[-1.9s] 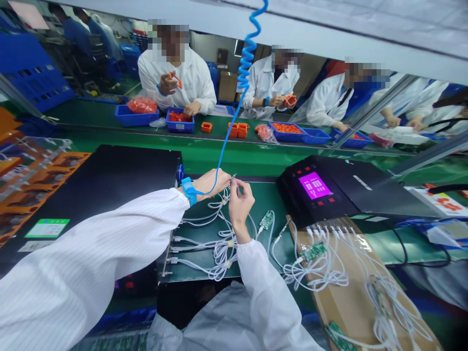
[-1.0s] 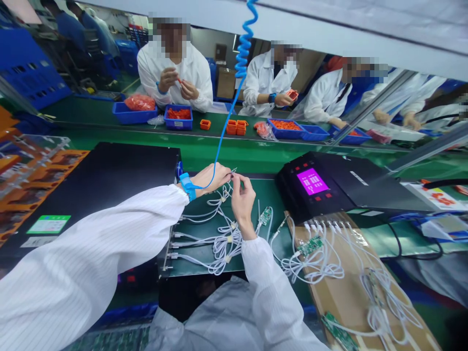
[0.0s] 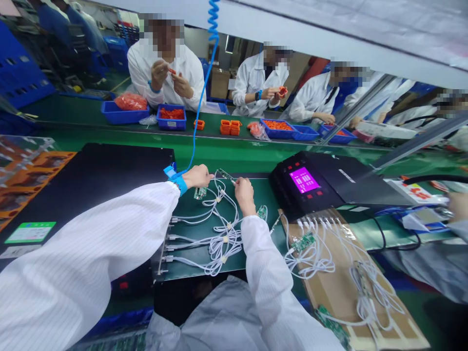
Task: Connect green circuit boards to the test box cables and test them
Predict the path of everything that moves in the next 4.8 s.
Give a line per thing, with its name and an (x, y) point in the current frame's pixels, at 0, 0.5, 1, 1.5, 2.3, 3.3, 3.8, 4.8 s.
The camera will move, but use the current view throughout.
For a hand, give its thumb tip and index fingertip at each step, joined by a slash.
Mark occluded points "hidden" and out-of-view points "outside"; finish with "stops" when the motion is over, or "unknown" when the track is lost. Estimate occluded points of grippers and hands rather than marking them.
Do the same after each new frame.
green circuit board: hidden (210, 178) (220, 178) (224, 177) (224, 175) (224, 177) (221, 179) (227, 180)
white test cable: (235, 207) (241, 202) (249, 194) stops
white test cable: hidden (226, 196) (230, 199) (234, 195) (236, 192) (233, 193) (230, 195) (240, 188)
left hand: (213, 177)/(207, 185) (217, 182)/(211, 178) (227, 179)/(222, 176) (233, 178)/(224, 177) (232, 175)/(224, 175) (234, 180)/(224, 178) (231, 185)/(223, 180) (233, 180)/(226, 182)
right hand: (237, 184)/(234, 184) (228, 196)/(228, 198) (234, 200)/(229, 200) (238, 197)/(232, 198) (241, 196)/(233, 196) (238, 195)/(230, 197) (234, 196)/(226, 198) (251, 196)/(247, 195)

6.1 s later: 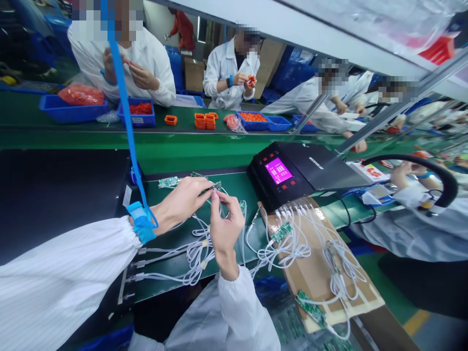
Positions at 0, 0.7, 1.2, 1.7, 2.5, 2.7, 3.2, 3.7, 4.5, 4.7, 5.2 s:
green circuit board: (214, 186) (214, 185) (213, 184) (213, 187) (191, 194) (187, 204) (196, 202) stops
green circuit board: hidden hidden hidden hidden hidden hidden (167, 218) (179, 213) (204, 202) stops
white test cable: (222, 191) (220, 190) (220, 190) (219, 193) (213, 200) (212, 201) (209, 205) stops
white test cable: hidden hidden hidden hidden hidden hidden (198, 221) (189, 233) (220, 221) stops
left hand: (212, 190)/(213, 196) (211, 192)/(211, 197) (210, 188)/(213, 193) (212, 191)/(210, 198) (182, 196)/(180, 194) (174, 201)/(171, 199) (187, 210)/(180, 212) (198, 190)/(200, 181) (209, 205)/(210, 202) stops
right hand: (217, 195)/(214, 193) (216, 194)/(212, 194) (217, 192)/(214, 189) (217, 194)/(213, 192) (189, 197)/(188, 192) (194, 209)/(192, 204) (203, 232)/(207, 228) (200, 241)/(201, 241) (222, 225)/(219, 224) (224, 224)/(219, 224) (222, 226)/(216, 226)

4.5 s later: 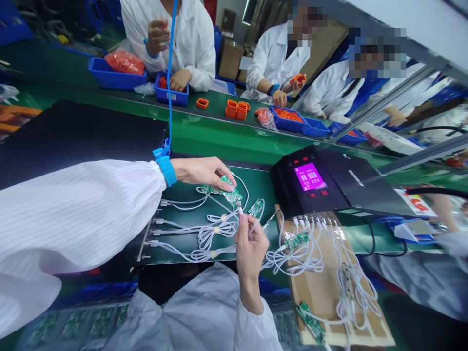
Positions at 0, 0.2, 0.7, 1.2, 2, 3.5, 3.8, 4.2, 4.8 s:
green circuit board: (230, 189) (230, 190) (231, 192) (226, 197) (199, 216) (192, 223) stops
white test cable: (241, 212) (242, 212) (239, 213) (234, 216) (215, 226) (215, 226) hidden hidden hidden
left hand: (236, 193)/(235, 191) (236, 193)/(235, 190) (235, 194)/(233, 192) (230, 203)/(231, 197) (203, 229)/(201, 217) (193, 235)/(191, 218) (190, 231)/(188, 220) (190, 228)/(189, 221) (191, 232)/(190, 222)
right hand: (244, 216)/(238, 215) (245, 215)/(237, 215) (243, 217)/(233, 216) (237, 217)/(230, 219) (224, 240)/(218, 239) (248, 252)/(242, 256) (196, 241)/(188, 231) (207, 241)/(201, 242) (191, 236)/(187, 232)

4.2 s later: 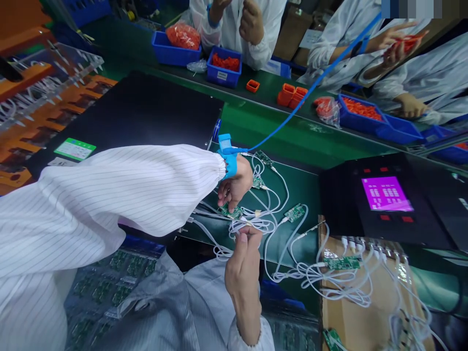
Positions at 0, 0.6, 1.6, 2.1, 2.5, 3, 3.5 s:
green circuit board: (232, 212) (233, 212) (232, 213) (249, 217) (266, 220) (280, 223) (272, 215)
left hand: (227, 215)/(228, 208) (228, 219)/(230, 209) (237, 221)/(230, 210) (268, 228)/(276, 231) (286, 244)/(289, 242) (312, 257)/(303, 238) (300, 247)/(293, 232)
right hand: (244, 233)/(237, 232) (228, 223)/(227, 218) (227, 221)/(225, 216) (259, 239)/(263, 232) (276, 251)/(279, 247) (299, 254)/(295, 250) (289, 243)/(290, 237)

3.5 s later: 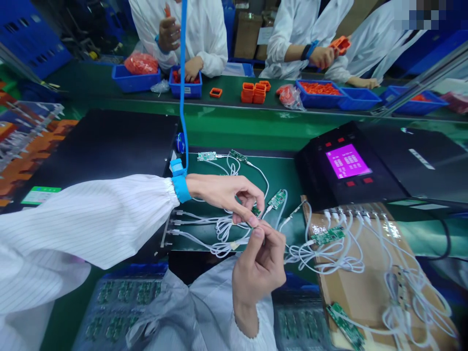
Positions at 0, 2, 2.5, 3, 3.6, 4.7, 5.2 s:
green circuit board: (251, 209) (208, 207) stops
green circuit board: (278, 199) (278, 199) (278, 199) (278, 199) (280, 199) (303, 187) (293, 178)
white test cable: (268, 211) (268, 211) (268, 211) (268, 211) (266, 210) (293, 216) (281, 207)
left hand: (259, 233)/(258, 220) (73, 173)/(83, 171) (71, 173)/(80, 171) (193, 228)/(187, 221) (307, 210)/(291, 205) (318, 160)/(318, 188) (323, 178)/(305, 180)

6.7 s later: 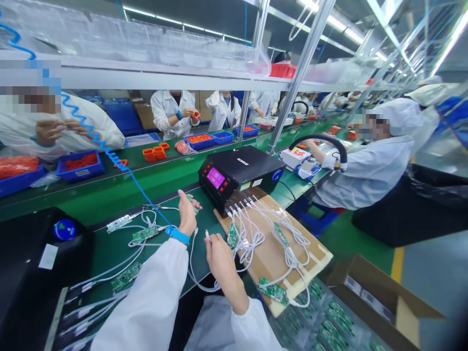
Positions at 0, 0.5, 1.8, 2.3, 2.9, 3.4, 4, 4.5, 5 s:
green circuit board: (233, 236) (231, 235) (232, 213) (228, 211) (211, 204) (234, 231) (269, 234) hidden hidden
green circuit board: (273, 292) (273, 292) (273, 292) (273, 292) (273, 292) (268, 291) (280, 228) (274, 239) (265, 234)
white test cable: hidden (228, 254) (245, 245) (233, 243) (236, 242) (232, 243) (227, 245) stops
white test cable: (297, 304) (297, 304) (297, 304) (297, 304) (297, 304) (288, 287) (278, 265) (279, 262) (275, 259)
left hand: (180, 188)/(193, 198) (234, 215)/(231, 221) (241, 202)/(242, 210) (222, 198)/(229, 204) (203, 185)/(212, 194) (242, 205)/(242, 216) (282, 228)/(281, 233) (273, 220)/(274, 230) (264, 209)/(264, 218)
right hand: (208, 239)/(205, 243) (238, 229)/(234, 230) (249, 244)/(246, 258) (234, 248)/(229, 255) (232, 249)/(229, 253) (261, 290)/(263, 293) (283, 235)/(277, 241) (286, 242)/(283, 258) (270, 257)/(269, 271)

